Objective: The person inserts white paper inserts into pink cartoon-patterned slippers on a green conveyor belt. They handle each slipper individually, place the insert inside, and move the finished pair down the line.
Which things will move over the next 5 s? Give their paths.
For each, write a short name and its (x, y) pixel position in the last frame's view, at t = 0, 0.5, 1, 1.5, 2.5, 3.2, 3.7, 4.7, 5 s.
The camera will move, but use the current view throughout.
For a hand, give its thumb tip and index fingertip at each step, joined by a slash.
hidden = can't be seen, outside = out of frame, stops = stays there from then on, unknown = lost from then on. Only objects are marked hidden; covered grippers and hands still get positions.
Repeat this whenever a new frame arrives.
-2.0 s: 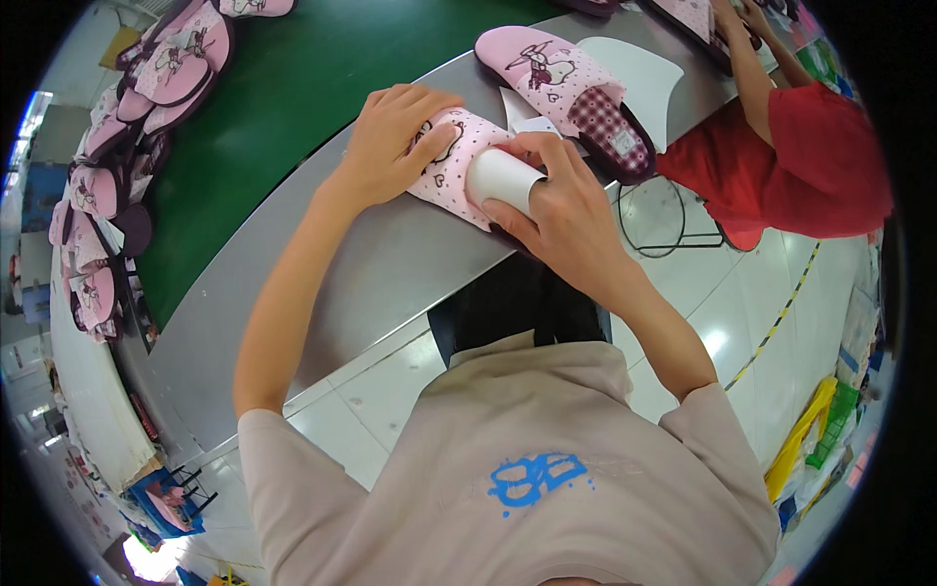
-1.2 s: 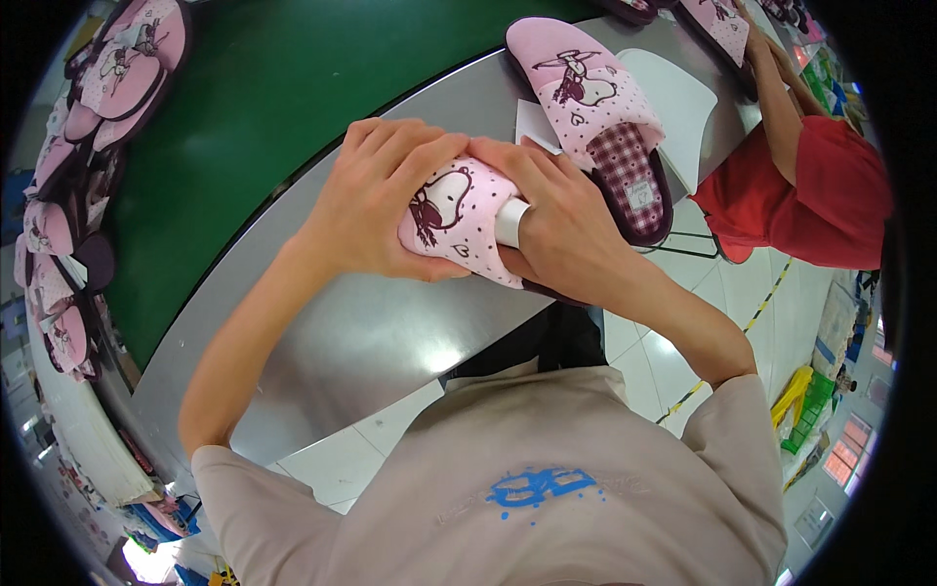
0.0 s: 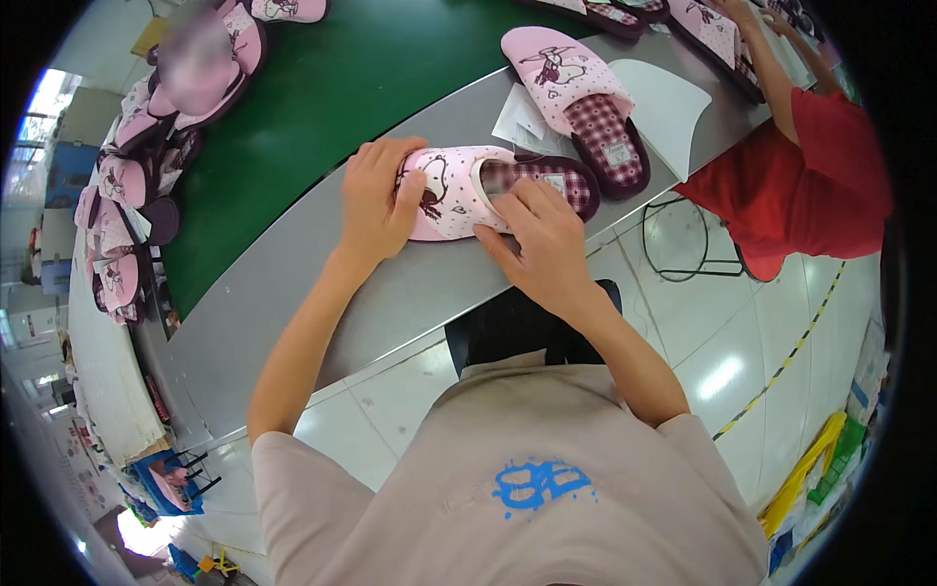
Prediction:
pink cartoon slipper: (486, 190) (485, 239) (498, 252) (499, 255) (467, 224) (497, 231) (493, 221) (508, 232) (508, 232)
white paper insert: (665, 107) (665, 107) (665, 107) (665, 107) (665, 107) (624, 101) (642, 91) (503, 269) (587, 232)
left hand: (417, 173)/(421, 148) (390, 190)/(396, 203) (394, 241)/(411, 200) (412, 270)/(437, 217) (391, 121)/(391, 125) (495, 213)/(501, 180) (481, 284)/(456, 186) (544, 352)/(418, 120) (587, 262)/(516, 99)
right hand: (481, 235)/(492, 206) (483, 284)/(493, 267) (477, 323)/(460, 281) (473, 326)/(454, 299) (499, 283)/(506, 259) (648, 81)/(662, 70) (675, 69)/(687, 65) (609, 262)/(565, 250) (604, 294)/(610, 227)

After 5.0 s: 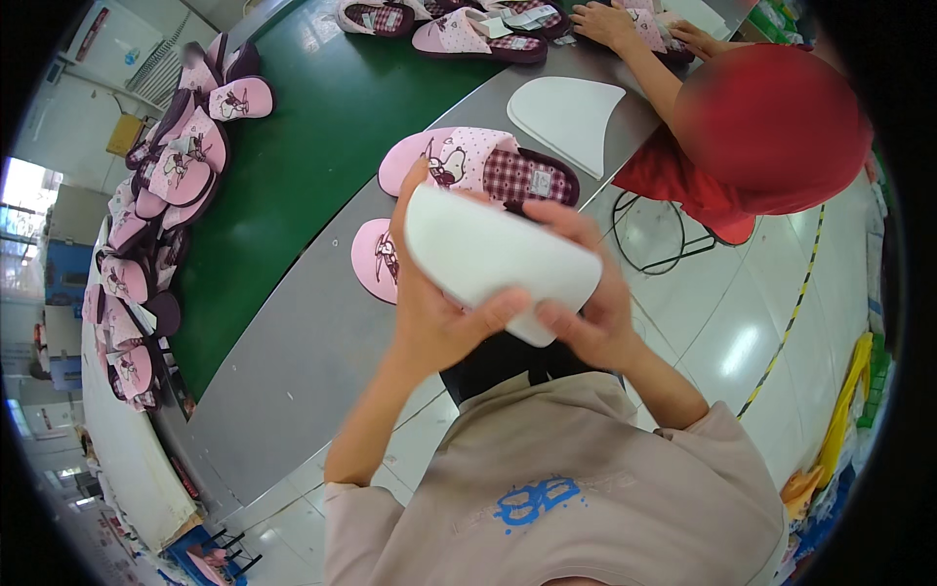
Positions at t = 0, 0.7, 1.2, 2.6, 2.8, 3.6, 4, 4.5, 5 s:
pink cartoon slipper: (480, 168) (476, 170) (474, 173) (452, 144) (461, 181) (464, 189) (456, 174) (471, 194) (468, 179)
white paper insert: (501, 261) (512, 166) hidden hidden hidden hidden hidden hidden hidden
left hand: (514, 285)/(422, 165) (449, 208)/(446, 136) (457, 212)/(445, 136) (343, 119)/(365, 110) (356, 157)/(376, 170) (379, 238)/(385, 183) (365, 217)/(388, 174) (371, 197)/(410, 164) (382, 191)/(391, 160)
right hand: (542, 308)/(535, 248) (519, 186)/(528, 164) (488, 180)/(486, 164) (457, 209)/(459, 179) (443, 243)/(423, 215) (417, 256)/(397, 232) (427, 250)/(431, 208) (433, 282)/(416, 234) (443, 251)/(440, 207)

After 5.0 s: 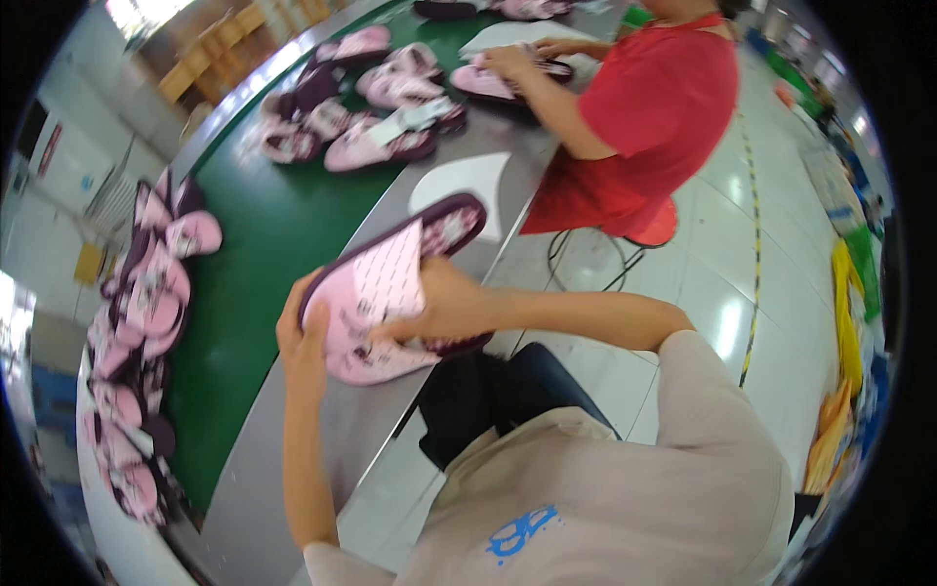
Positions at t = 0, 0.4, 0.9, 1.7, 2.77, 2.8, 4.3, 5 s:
pink cartoon slipper: (388, 274) (411, 252) (421, 259) (449, 275) (445, 277) (445, 277) (442, 270) (415, 291)
left hand: (321, 299)/(325, 273) (319, 318)/(303, 287) (372, 369)/(339, 326) (381, 372)/(352, 336) (404, 362)/(371, 326) (404, 361)/(371, 326) (393, 357)/(365, 323) (373, 349)/(347, 323)
right hand: (379, 337)/(371, 303) (398, 290)/(401, 271) (409, 313)/(416, 272) (447, 313)/(451, 306) (444, 300)/(447, 297) (443, 300)/(447, 296) (441, 307)/(442, 297) (421, 360)/(431, 335)

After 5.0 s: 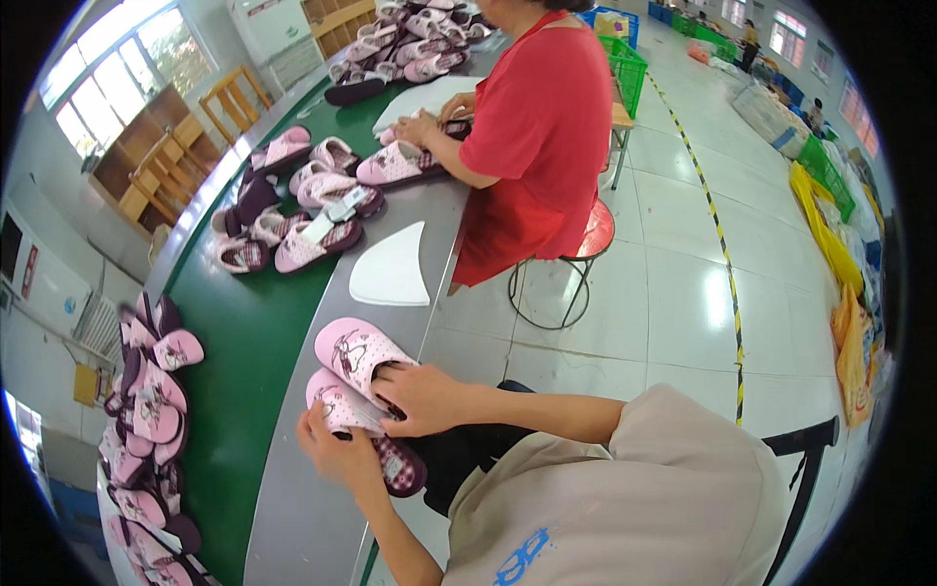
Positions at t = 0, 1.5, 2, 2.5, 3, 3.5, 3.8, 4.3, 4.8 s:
pink cartoon slipper: (363, 428) (335, 408) (252, 470) (242, 229) (275, 208) (275, 208) (275, 208) (275, 208) hidden
pink cartoon slipper: (373, 366) (389, 375) (291, 473) (265, 181) (299, 167) (299, 167) (299, 167) (299, 167) hidden
pink cartoon slipper: (177, 350) (177, 350) (177, 350) (177, 350) (177, 350) (186, 355) (189, 357) (234, 409) (367, 444)
pink cartoon slipper: hidden hidden hidden hidden hidden hidden hidden (193, 371) (321, 384)
left hand: (346, 424)/(318, 406) (361, 395)/(333, 395) (263, 487)/(267, 500) (234, 257)/(225, 241) (209, 383)/(187, 377) (178, 343)/(162, 360) (181, 354)/(185, 369) (241, 380)/(238, 406) (392, 473)/(358, 435)
right hand: (386, 424)/(391, 401) (403, 380)/(386, 362) (406, 340)/(401, 340) (393, 352)/(388, 349) (397, 354)/(390, 352) (421, 354)/(411, 351) (420, 358)/(409, 355) (397, 348)/(394, 350) (371, 364)/(355, 335)

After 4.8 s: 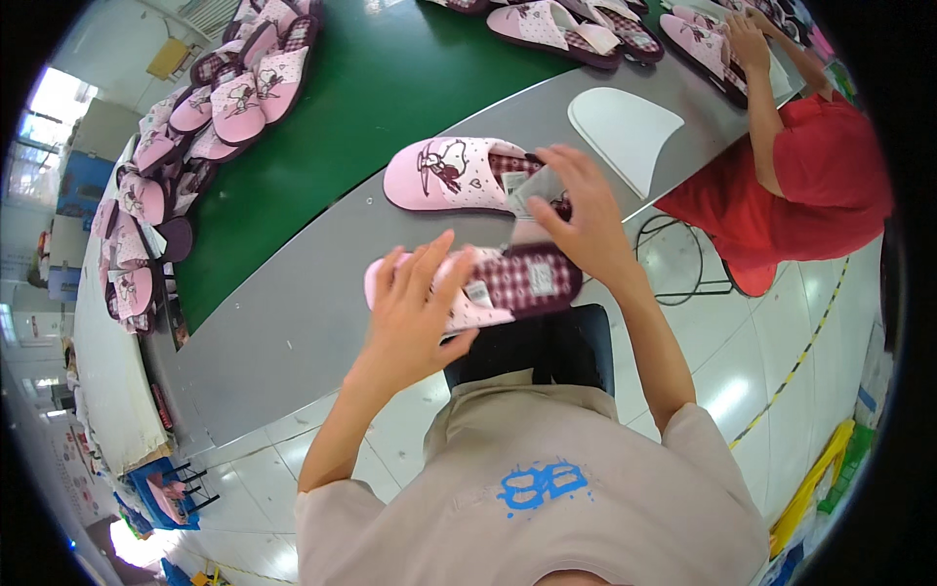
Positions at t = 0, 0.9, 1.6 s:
pink cartoon slipper: (476, 286) (480, 259) (483, 251)
left hand: (463, 325)/(470, 265) (470, 242)/(477, 219) (479, 243)/(478, 215)
right hand: (540, 198)/(547, 155) (621, 142)/(641, 103) (623, 100)/(632, 85)

